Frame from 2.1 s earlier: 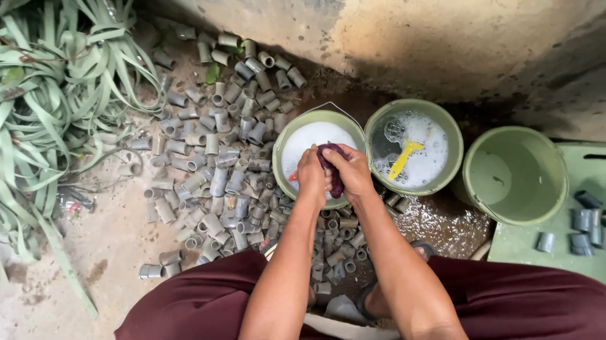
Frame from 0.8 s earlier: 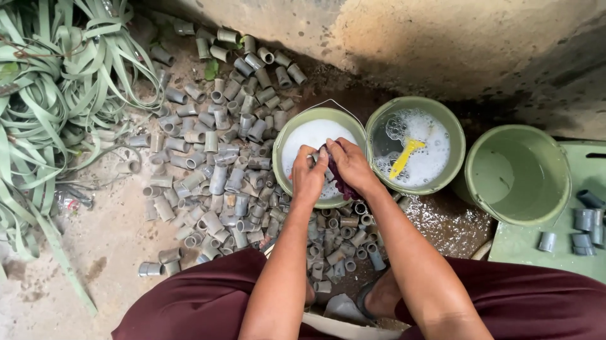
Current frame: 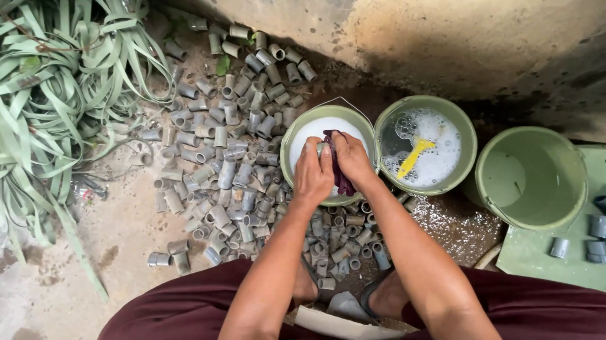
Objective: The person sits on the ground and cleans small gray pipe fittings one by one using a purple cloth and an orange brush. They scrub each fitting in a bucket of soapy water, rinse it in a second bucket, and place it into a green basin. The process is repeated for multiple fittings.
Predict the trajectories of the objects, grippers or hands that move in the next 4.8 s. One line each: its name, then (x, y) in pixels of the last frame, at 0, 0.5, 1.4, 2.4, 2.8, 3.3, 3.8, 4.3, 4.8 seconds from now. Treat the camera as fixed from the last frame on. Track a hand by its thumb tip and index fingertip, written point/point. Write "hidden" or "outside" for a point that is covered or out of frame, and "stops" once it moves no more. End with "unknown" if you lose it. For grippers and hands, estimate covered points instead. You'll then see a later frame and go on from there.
purple cloth: (340, 173) (341, 169) (341, 177) (324, 163) (336, 156) (348, 158) (346, 159) (356, 159) (331, 176)
left hand: (325, 144)/(324, 141) (328, 146)/(325, 149) (324, 146)/(326, 155) (313, 153)/(317, 154) (323, 150)/(325, 147) (332, 158)/(335, 151) (333, 151)/(327, 151) (304, 145)/(312, 141) (318, 142)/(315, 139)
right hand: (335, 130)/(332, 144) (344, 132)/(343, 141) (329, 161)/(325, 145) (315, 171)/(313, 146) (324, 165)/(323, 145) (333, 146)/(336, 146) (334, 155)/(335, 148) (347, 158)/(355, 145) (330, 191)/(323, 172)

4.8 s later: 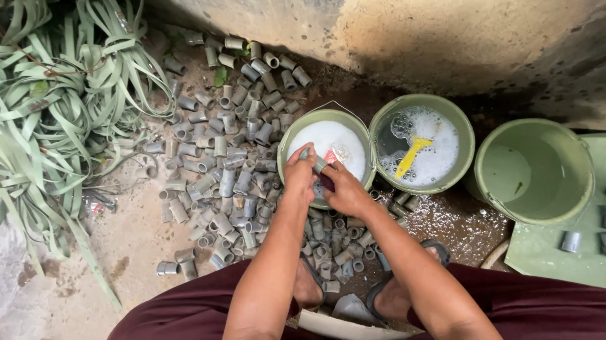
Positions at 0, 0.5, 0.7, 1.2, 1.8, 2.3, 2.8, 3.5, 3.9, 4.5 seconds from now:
purple cloth: (328, 179) (340, 174) (318, 156) (336, 185) (334, 180) (332, 176) (335, 176) (342, 170) (340, 175) (333, 183)
small gray pipe fitting: (313, 161) (310, 155) (307, 155) (317, 158) (315, 153) (316, 157) (316, 153) (329, 152) (327, 153) (322, 146)
left hand: (313, 147)/(310, 144) (300, 141)/(303, 146) (304, 142)/(300, 146) (317, 150)/(311, 141) (315, 147)/(309, 137) (310, 141)/(317, 148) (316, 148)/(318, 144) (323, 149)/(325, 148) (324, 149)/(327, 145) (314, 141)/(313, 141)
right hand: (327, 194)/(319, 176) (333, 156)/(329, 156) (327, 171)/(318, 166) (319, 176)/(320, 167) (310, 173)/(312, 154) (317, 165)/(315, 161) (324, 159)/(323, 158) (331, 157)/(329, 153) (330, 158)/(328, 156) (328, 161)/(325, 153)

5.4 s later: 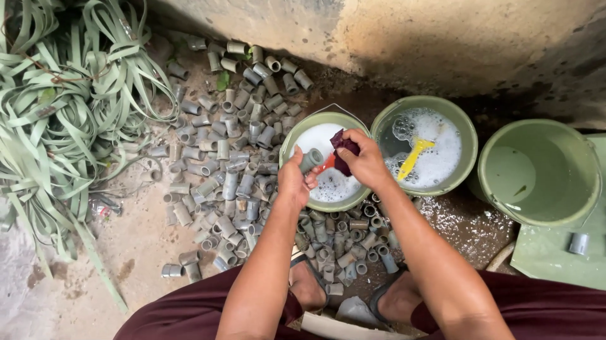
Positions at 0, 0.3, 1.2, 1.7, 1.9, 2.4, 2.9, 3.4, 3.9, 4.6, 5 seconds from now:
purple cloth: (344, 153) (330, 152) (337, 179) (343, 157) (336, 158) (336, 177) (346, 168) (340, 173) (325, 176) (323, 159) (323, 159)
small gray pipe fitting: (311, 161) (314, 155) (315, 158) (317, 156) (315, 161) (313, 155) (325, 152) (322, 152) (303, 147) (301, 152) (298, 154)
orange-handled brush: (324, 164) (324, 164) (324, 164) (324, 164) (324, 164) (324, 164) (324, 164) (324, 164) (324, 164) (361, 145) (346, 134)
left hand: (298, 146)/(315, 157) (306, 137)/(314, 155) (314, 150)/(319, 150) (313, 147)/(318, 148) (310, 140)/(318, 158) (315, 153)/(316, 142) (323, 152)/(327, 148) (317, 149)/(321, 148) (289, 139)/(302, 138) (287, 142)/(299, 151) (295, 149)/(297, 152)
right hand: (337, 149)/(337, 141) (332, 170)/(319, 162) (325, 166)/(327, 167) (335, 162)/(337, 151) (329, 162)/(326, 156) (322, 164)/(324, 158) (331, 161)/(334, 156) (326, 162)/(327, 156) (325, 172)/(324, 163) (350, 154)/(352, 145) (335, 139)/(336, 134)

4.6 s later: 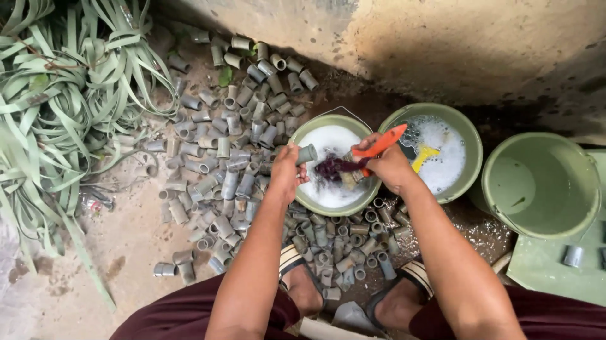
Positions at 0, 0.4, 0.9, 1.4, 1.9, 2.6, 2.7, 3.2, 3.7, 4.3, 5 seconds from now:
small gray pipe fitting: (305, 154) (302, 156) (290, 167) (305, 160) (317, 158) (316, 146) (320, 152) (313, 148) (311, 145) (318, 144) (317, 154)
orange-handled brush: (371, 151) (358, 139) (321, 177) (360, 157) (345, 178) (366, 157) (353, 166) (341, 179) (342, 179) (364, 161) (354, 181)
left hand: (291, 143)/(303, 153) (299, 150)/(300, 154) (291, 159)/(283, 158) (302, 152)/(297, 157) (309, 147)/(308, 156) (321, 142)/(311, 136) (318, 141)/(311, 141) (320, 139)/(310, 135) (317, 141)/(301, 139) (318, 143)/(312, 130) (316, 140)/(309, 139)
right hand: (355, 159)/(357, 150) (343, 144)/(343, 138) (328, 179)/(322, 176) (346, 159)/(347, 146) (335, 170)/(327, 162) (341, 159)/(341, 153) (338, 164)/(337, 154) (331, 175)/(324, 164) (331, 167)/(329, 158) (334, 164)/(337, 156) (330, 175)/(333, 166)

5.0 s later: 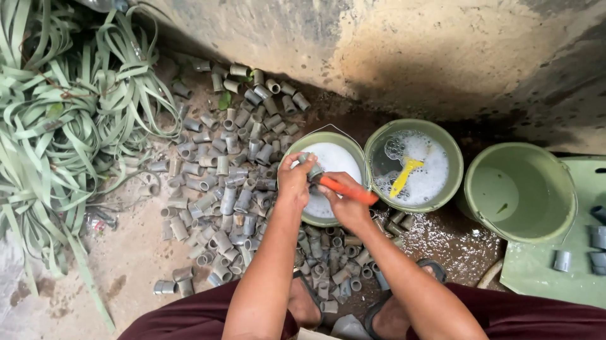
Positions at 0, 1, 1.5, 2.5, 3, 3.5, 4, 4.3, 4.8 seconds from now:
orange-handled brush: (343, 189) (352, 176) (348, 177) (362, 162) (353, 171) (366, 167) (349, 174) (350, 165) (369, 147)
right hand: (321, 185)/(324, 176) (329, 177)/(329, 166) (333, 173)/(333, 164) (333, 167)/(337, 154) (322, 173)/(322, 158) (330, 172)/(334, 159) (318, 178)/(319, 166) (321, 163)/(323, 150) (340, 139)/(347, 122)

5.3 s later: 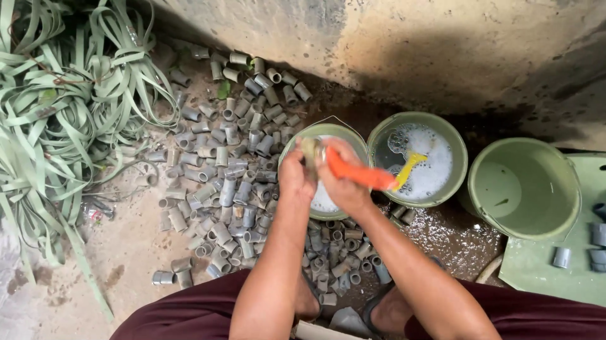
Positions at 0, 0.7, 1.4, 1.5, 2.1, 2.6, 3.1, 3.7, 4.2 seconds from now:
small gray pipe fitting: (316, 161) (312, 167) (325, 187) (327, 179) (390, 154) (394, 152) (397, 150) (488, 192) hidden
orange-handled brush: (347, 170) (359, 152) (339, 140) stops
left hand: (298, 140)/(301, 145) (317, 170)/(311, 161) (328, 191)/(322, 190) (321, 180)/(322, 186) (329, 192)/(320, 200) (329, 197)/(320, 203) stops
right hand: (321, 156)/(327, 138) (344, 162)/(345, 145) (334, 174)/(342, 163) (331, 179)/(332, 171) (379, 160)/(390, 152) (397, 185)/(396, 172) (391, 163)/(395, 149) (486, 187)/(492, 187) (490, 202)/(492, 200)

